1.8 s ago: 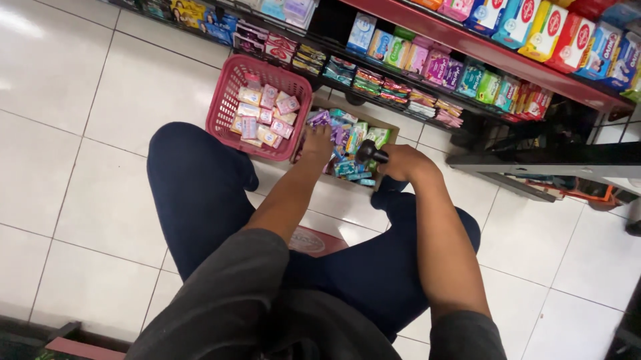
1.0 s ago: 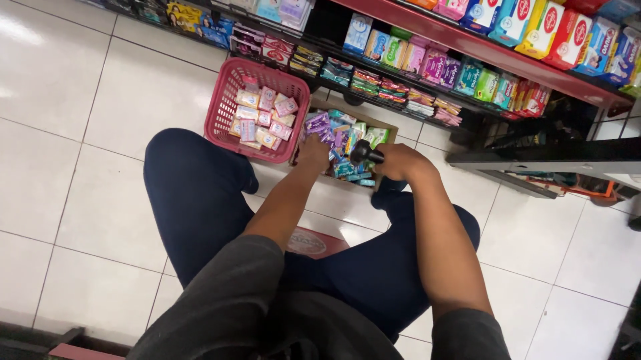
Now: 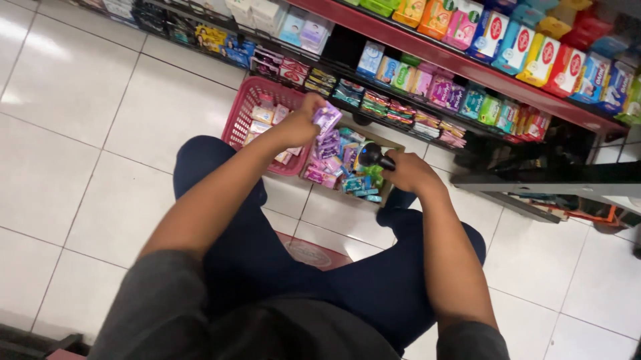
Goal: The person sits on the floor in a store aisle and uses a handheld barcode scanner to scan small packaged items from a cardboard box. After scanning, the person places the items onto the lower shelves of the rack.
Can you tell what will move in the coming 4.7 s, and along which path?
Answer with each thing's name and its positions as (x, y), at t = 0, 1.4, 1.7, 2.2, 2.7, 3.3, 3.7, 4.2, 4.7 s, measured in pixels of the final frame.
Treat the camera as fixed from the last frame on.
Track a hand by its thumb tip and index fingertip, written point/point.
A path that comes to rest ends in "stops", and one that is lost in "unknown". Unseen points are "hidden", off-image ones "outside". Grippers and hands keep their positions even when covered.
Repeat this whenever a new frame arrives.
black handheld barcode scanner: (374, 156) (365, 150) (351, 164) (355, 156) (366, 150) (359, 154) stops
purple soap packet: (325, 117) (329, 107) (341, 118) (362, 128) (377, 121) (460, 121) (466, 111) (469, 105) (468, 100)
left hand: (318, 128)/(325, 105) (332, 95)/(334, 89) (348, 113)/(340, 105) (356, 126)/(343, 108) (358, 165)/(370, 133) (346, 168)/(361, 137) stops
right hand: (383, 174)/(386, 156) (378, 169)/(376, 140) (368, 182)/(349, 150) (370, 176)/(359, 141) (375, 170)/(370, 145) (459, 129)/(469, 119) (467, 118)/(473, 118) (465, 114)/(467, 113) (446, 118)/(450, 107)

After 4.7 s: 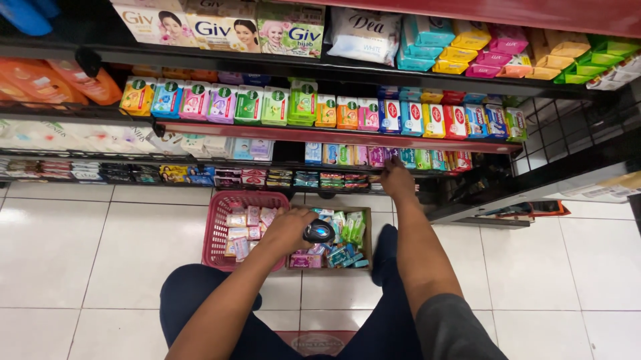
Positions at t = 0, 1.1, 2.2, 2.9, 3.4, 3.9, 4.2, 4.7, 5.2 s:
black handheld barcode scanner: (319, 232) (320, 218) (339, 223) (337, 208) (328, 219) (334, 217) (325, 241) (325, 233) (323, 228)
purple soap packet: hidden hidden hidden (279, 194) (287, 197) (290, 203) (291, 202) (315, 210) (336, 201)
left hand: (309, 248)/(316, 218) (320, 238)/(320, 204) (314, 225)/(310, 213) (280, 205)/(273, 188) (279, 184)/(296, 188) (286, 189)/(302, 191) (292, 193)/(290, 185) (315, 212)/(293, 194) (320, 246)/(320, 215)
right hand: (385, 170)/(385, 161) (349, 219)/(345, 199) (353, 235)/(355, 224) (354, 225)/(349, 201) (345, 232)/(336, 214) (343, 226)/(337, 210) (343, 247)/(320, 229) (345, 242)/(319, 217) (342, 237)/(335, 207)

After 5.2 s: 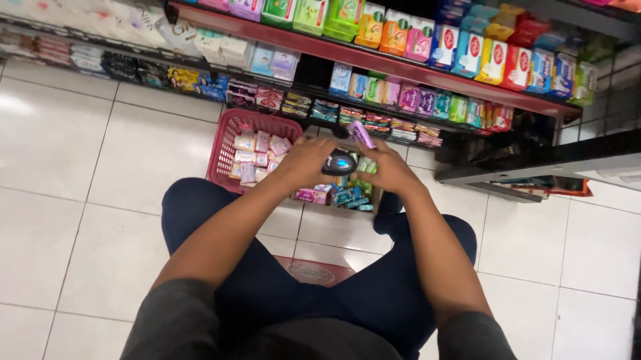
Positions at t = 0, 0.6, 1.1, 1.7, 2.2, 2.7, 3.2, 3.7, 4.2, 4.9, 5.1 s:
black handheld barcode scanner: (340, 163) (335, 169) (332, 172) (333, 173) (333, 172) (339, 161) (368, 165) (360, 168) (357, 167) (349, 154) (350, 153)
purple soap packet: (362, 136) (437, 111) (435, 113) (433, 103) (431, 99) (424, 101) stops
left hand: (333, 181)/(340, 149) (324, 186)/(331, 154) (321, 188)/(328, 157) (320, 188)/(329, 159) (320, 188)/(329, 158) (330, 180)/(330, 150) (333, 170)/(335, 135) (331, 199)/(332, 196) (330, 194)/(327, 185) (297, 125)/(309, 125) (309, 124)/(311, 118)
right hand: (357, 176)/(356, 144) (436, 123)/(452, 110) (429, 123)/(436, 119) (424, 119)/(426, 107) (419, 124)/(423, 106) (395, 143)/(394, 119) (386, 181)/(379, 162) (374, 185)/(374, 170) (369, 185)/(371, 174) (358, 169)/(356, 144) (358, 170)/(356, 150)

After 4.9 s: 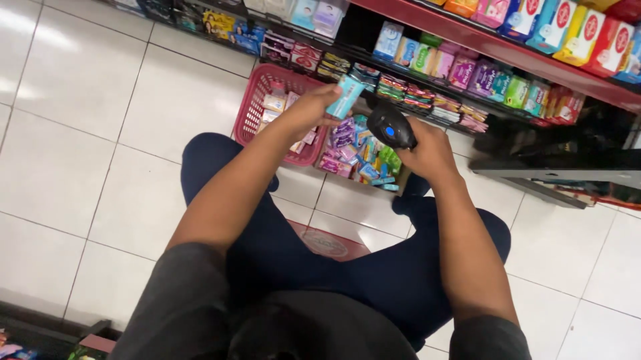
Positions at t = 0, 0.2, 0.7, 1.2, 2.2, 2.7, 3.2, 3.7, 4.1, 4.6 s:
black handheld barcode scanner: (391, 127) (391, 126) (392, 128) (370, 146) (385, 136) (380, 136) (377, 137) (376, 136) (383, 126) (406, 156)
light teal soap packet: (346, 97) (356, 97) (355, 98) (368, 113) (522, 105) (510, 109) (505, 94) (502, 94) (501, 85) (501, 85)
left hand: (338, 89)/(350, 91) (350, 90)/(352, 84) (351, 91)/(354, 86) (375, 119)/(364, 107) (378, 155)/(388, 115) (371, 153)/(376, 117) (370, 154)/(373, 118) (368, 155)/(372, 119) (378, 142)/(379, 104) (360, 155)/(361, 135)
right hand: (398, 145)/(400, 117) (396, 147)/(399, 124) (397, 142)/(402, 121) (380, 167)/(368, 131) (500, 112)/(502, 107) (498, 103)/(512, 107) (491, 114)/(495, 99) (485, 115)/(489, 98) (451, 113)/(461, 95) (417, 170)/(419, 157)

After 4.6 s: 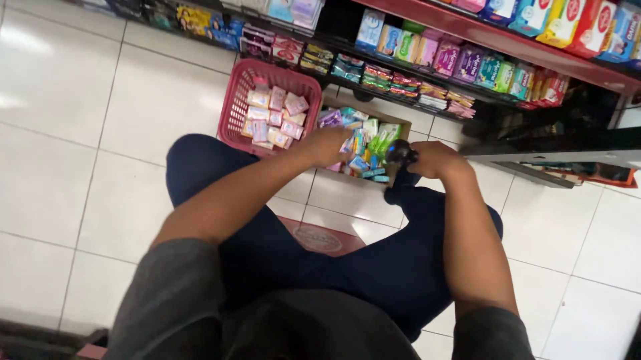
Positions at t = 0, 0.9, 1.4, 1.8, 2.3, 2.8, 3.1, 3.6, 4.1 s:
black handheld barcode scanner: (400, 154) (388, 143) (384, 130) (379, 133) (380, 132) (373, 148) (362, 150) (381, 140) (380, 126)
white and teal soap box: hidden (345, 128) (335, 105) (335, 95) (340, 97) (337, 95) (365, 119) (391, 110) (508, 94)
left hand: (352, 156)/(353, 134) (345, 135)/(345, 131) (330, 93)/(338, 98) (322, 82)/(338, 85) (330, 87)/(343, 89) (335, 86)/(338, 76) (360, 115)/(352, 101) (375, 160)/(380, 114) (378, 149)/(377, 110)
right hand: (411, 168)/(413, 155) (398, 162)/(400, 148) (394, 154)/(397, 128) (385, 150)/(388, 131) (385, 151)/(390, 132) (387, 165)/(377, 137) (376, 171)/(360, 138) (387, 158)/(383, 123) (493, 106)/(500, 93)

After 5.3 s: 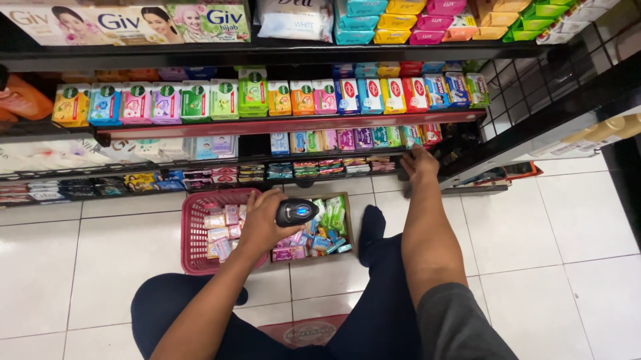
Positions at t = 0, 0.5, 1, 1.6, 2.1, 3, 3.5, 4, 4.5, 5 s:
black handheld barcode scanner: (296, 212) (296, 213) (295, 213) (307, 201) (339, 196) (328, 202) (323, 181) (322, 212) (311, 219) (309, 239)
white and teal soap box: (413, 139) (412, 137) (401, 130) stops
white and teal soap box: hidden hidden hidden hidden hidden (302, 201) (290, 194) (276, 185) stops
left hand: (301, 230)/(287, 201) (301, 231)/(286, 201) (301, 230)/(284, 201) (313, 219)/(297, 192) (301, 244)/(299, 236) (297, 211)/(296, 212) (289, 200)/(290, 189) (272, 186)/(276, 183) (267, 179)/(273, 185) (280, 188)/(274, 179)
right hand: (413, 146)/(413, 144) (410, 148)/(412, 140) (408, 150)/(409, 145) (324, 223)/(318, 204) (351, 209)/(354, 197) (340, 213)/(341, 198) (336, 199)/(331, 176) (336, 227)/(333, 211) (325, 230)/(316, 214) (331, 247)/(306, 228)

